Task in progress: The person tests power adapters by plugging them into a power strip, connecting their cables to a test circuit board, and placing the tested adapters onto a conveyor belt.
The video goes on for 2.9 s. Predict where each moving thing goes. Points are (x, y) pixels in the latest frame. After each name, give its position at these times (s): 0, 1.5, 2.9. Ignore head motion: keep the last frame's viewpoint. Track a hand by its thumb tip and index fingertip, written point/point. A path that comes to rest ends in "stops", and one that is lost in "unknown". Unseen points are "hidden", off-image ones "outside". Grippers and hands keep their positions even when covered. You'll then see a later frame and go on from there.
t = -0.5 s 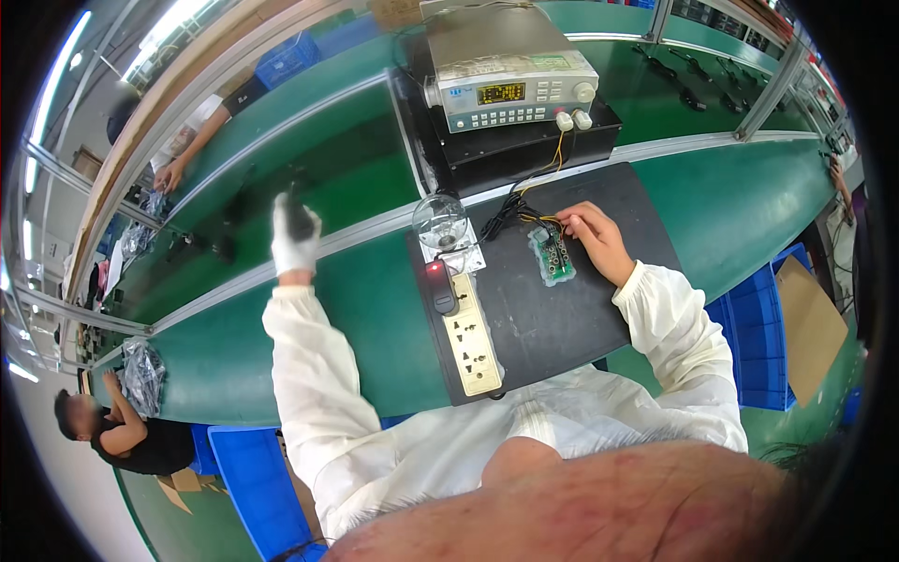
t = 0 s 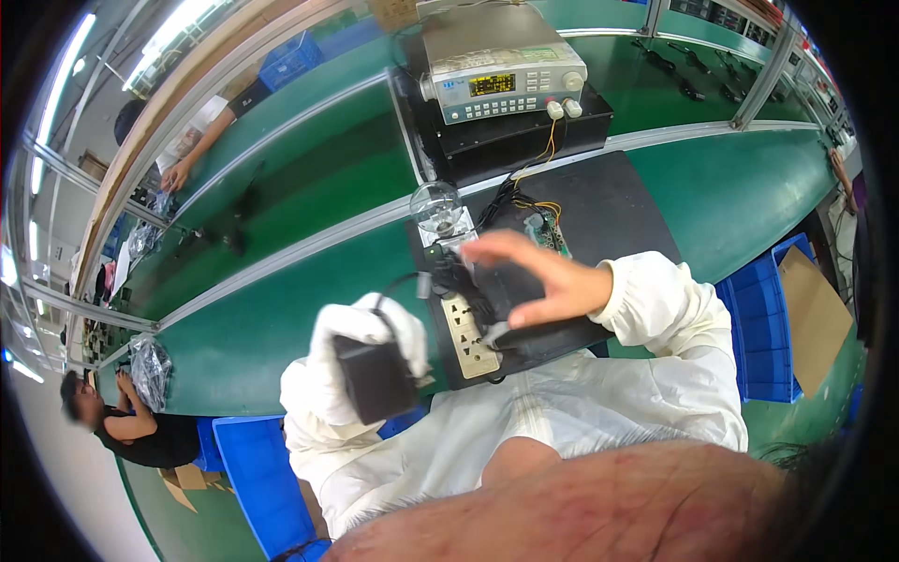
black power adapter with cable: (375, 378) (459, 335) (460, 336)
black power adapter with cable: (441, 271) (441, 271) (334, 277)
left hand: (331, 335)/(374, 330) (473, 320)/(429, 274) (366, 265)/(306, 262)
right hand: (518, 314)/(484, 249) (575, 223)/(567, 210) (560, 233)/(551, 225)

